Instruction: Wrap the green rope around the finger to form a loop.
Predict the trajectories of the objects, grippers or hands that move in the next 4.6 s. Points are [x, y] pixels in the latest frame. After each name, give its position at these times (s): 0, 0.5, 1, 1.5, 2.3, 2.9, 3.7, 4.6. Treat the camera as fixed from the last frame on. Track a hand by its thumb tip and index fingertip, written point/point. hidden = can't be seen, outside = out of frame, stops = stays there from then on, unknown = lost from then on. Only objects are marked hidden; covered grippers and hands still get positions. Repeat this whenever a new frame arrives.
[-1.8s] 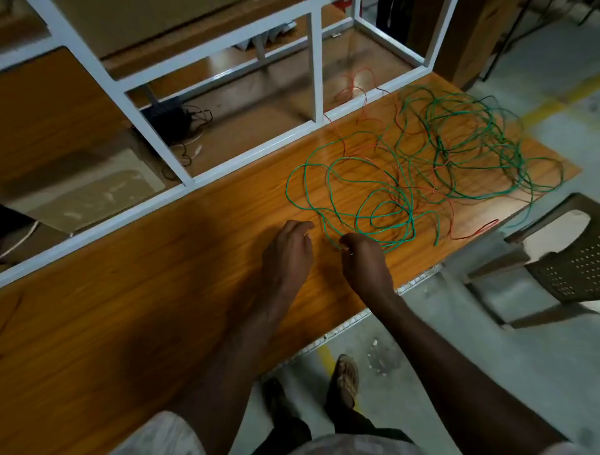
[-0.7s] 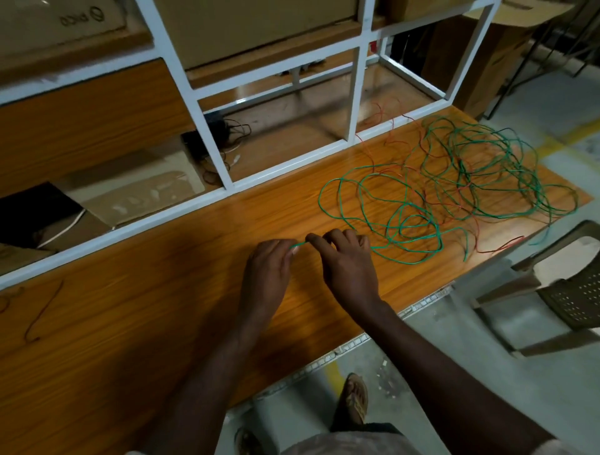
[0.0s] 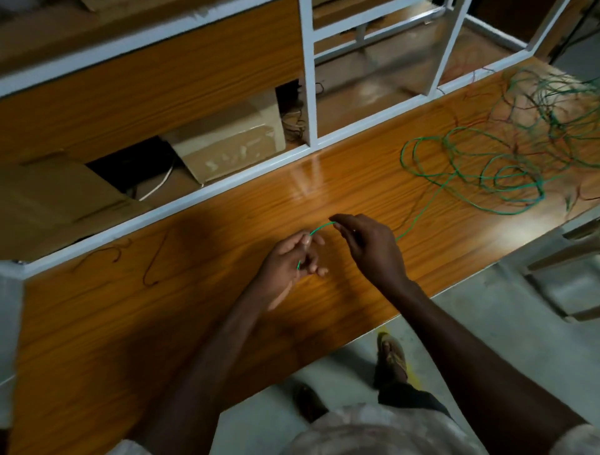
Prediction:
green rope: [464, 178] [467, 178] [499, 174] [489, 181] [497, 180] [488, 183] [503, 180] [476, 171]
left hand: [310, 239]/[322, 247] [279, 176]/[273, 156] [315, 218]/[328, 203] [306, 186]/[315, 166] [314, 216]/[309, 200] [303, 189]/[322, 177] [279, 189]/[273, 176] [300, 192]/[311, 174]
right hand: [337, 224]/[332, 217] [329, 256]/[307, 242] [346, 145]/[342, 153] [334, 187]/[322, 190] [346, 172]/[346, 187] [336, 189]/[341, 201] [347, 189]/[345, 201] [340, 188]/[337, 191]

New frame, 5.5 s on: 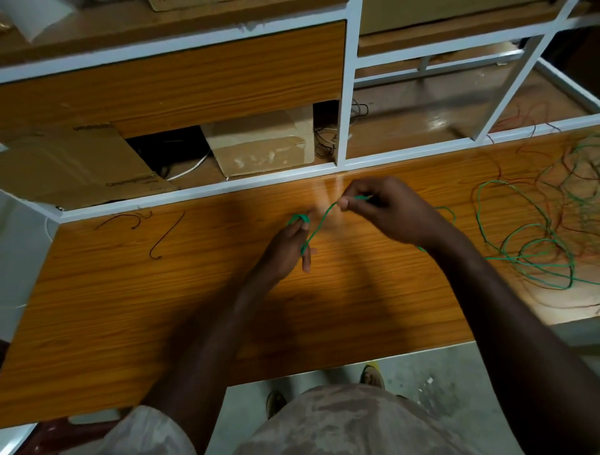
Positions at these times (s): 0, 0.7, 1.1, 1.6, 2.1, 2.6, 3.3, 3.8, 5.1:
green rope: [497, 246] [460, 255] [425, 246] [315, 247] [307, 240] [283, 203] [311, 260] [296, 237] [315, 269]
left hand: [307, 227]/[315, 214] [293, 204]/[316, 189] [265, 182]/[279, 174] [317, 235]/[336, 232] [301, 214]/[334, 201] [266, 171]/[279, 156] [316, 244]/[340, 239] [288, 210]/[318, 191] [317, 260]/[340, 252]
right hand: [341, 202]/[343, 211] [346, 226]/[347, 234] [323, 278]/[316, 278] [373, 181]/[370, 192] [356, 216]/[354, 223] [331, 274]/[314, 267] [365, 181]/[365, 191] [342, 228]/[337, 232] [380, 167]/[375, 181]

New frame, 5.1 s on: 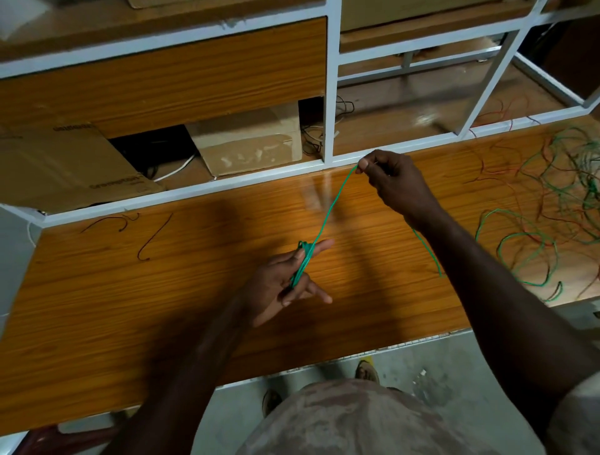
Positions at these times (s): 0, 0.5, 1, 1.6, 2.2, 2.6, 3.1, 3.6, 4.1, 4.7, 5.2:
green rope: [303, 263] [284, 230] [260, 207] [305, 265] [292, 232] [266, 205] [287, 242] [297, 244] [262, 204] [287, 237] [303, 238]
left hand: [305, 254]/[327, 246] [269, 207]/[297, 187] [256, 189]/[263, 174] [306, 253]/[330, 248] [278, 204]/[306, 188] [244, 176]/[255, 161] [286, 231]/[305, 230] [291, 222]/[326, 212] [250, 175]/[268, 159] [289, 225]/[304, 226] [300, 220]/[333, 214]
right hand: [364, 161]/[360, 175] [334, 238]/[337, 248] [311, 269]/[305, 277] [357, 180]/[359, 190] [334, 246]/[337, 253] [314, 275]/[300, 271] [365, 169]/[362, 181] [344, 209]/[341, 214] [317, 275]/[299, 268] [344, 188]/[343, 199] [336, 205]/[340, 215]

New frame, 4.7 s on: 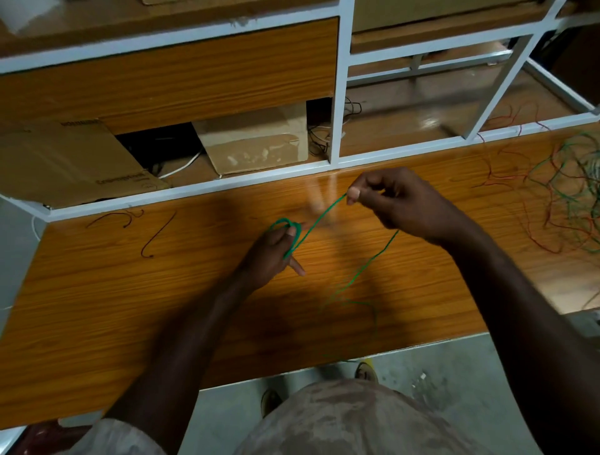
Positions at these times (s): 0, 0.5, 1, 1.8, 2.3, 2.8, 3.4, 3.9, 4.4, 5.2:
green rope: [293, 239] [309, 241] [290, 205] [296, 246] [305, 252] [278, 206] [282, 239] [309, 256] [283, 216] [304, 223]
left hand: [295, 227]/[310, 228] [308, 222]/[341, 217] [279, 180]/[311, 164] [296, 237]/[310, 233] [299, 231]/[335, 220] [263, 178]/[290, 161] [280, 225]/[294, 218] [308, 233]/[345, 225] [271, 192]/[304, 174] [302, 211]/[319, 225]
right hand: [354, 191]/[352, 203] [343, 208]/[347, 218] [342, 244]/[330, 237] [361, 180]/[358, 194] [346, 211]/[348, 221] [329, 276]/[314, 272] [353, 221]/[349, 229] [347, 188]/[348, 197] [341, 236]/[328, 230] [315, 236]/[307, 230]

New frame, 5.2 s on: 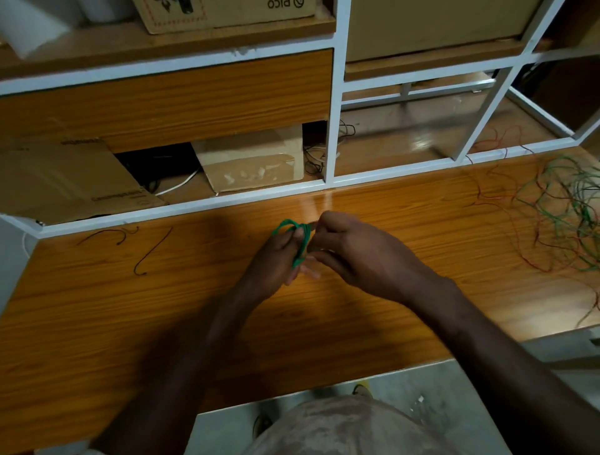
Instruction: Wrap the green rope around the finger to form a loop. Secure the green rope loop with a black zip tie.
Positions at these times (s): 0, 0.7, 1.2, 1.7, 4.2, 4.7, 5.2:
green rope: [300, 241] [306, 269] [316, 254] [349, 238] hidden [85, 255] [119, 248]
left hand: [298, 229]/[315, 243] [300, 237]/[325, 264] [297, 209]/[297, 230] [322, 209]/[333, 219] unknown
right hand: [311, 254]/[303, 249] [322, 237]/[329, 245] [329, 222]/[333, 232] [363, 207]/[366, 216] [128, 233]/[123, 231] [137, 226]/[133, 228] [127, 217]/[124, 220]

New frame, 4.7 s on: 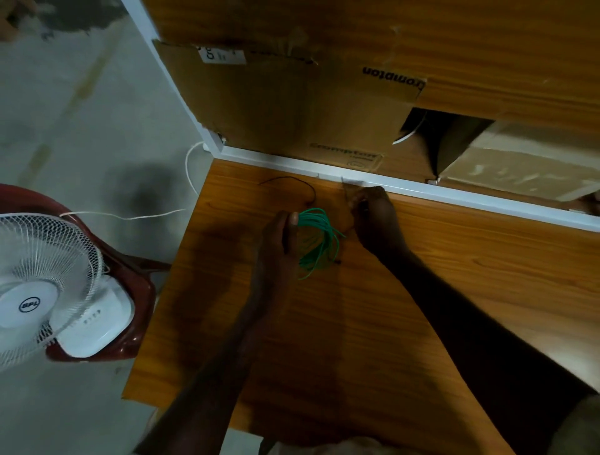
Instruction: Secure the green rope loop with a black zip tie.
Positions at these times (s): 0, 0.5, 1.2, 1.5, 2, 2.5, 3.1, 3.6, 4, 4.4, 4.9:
green rope: [317, 240] [394, 272] outside outside outside [591, 368] outside [593, 371] outside outside outside
black zip tie: [347, 194] [467, 280] outside outside outside outside outside outside outside stops
left hand: [292, 215]/[298, 225] [376, 251]/[377, 249] outside outside outside [598, 328]/[590, 328] outside outside/[599, 317] outside outside outside
right hand: [357, 204]/[353, 205] [464, 258]/[459, 261] outside outside outside outside outside outside outside outside outside

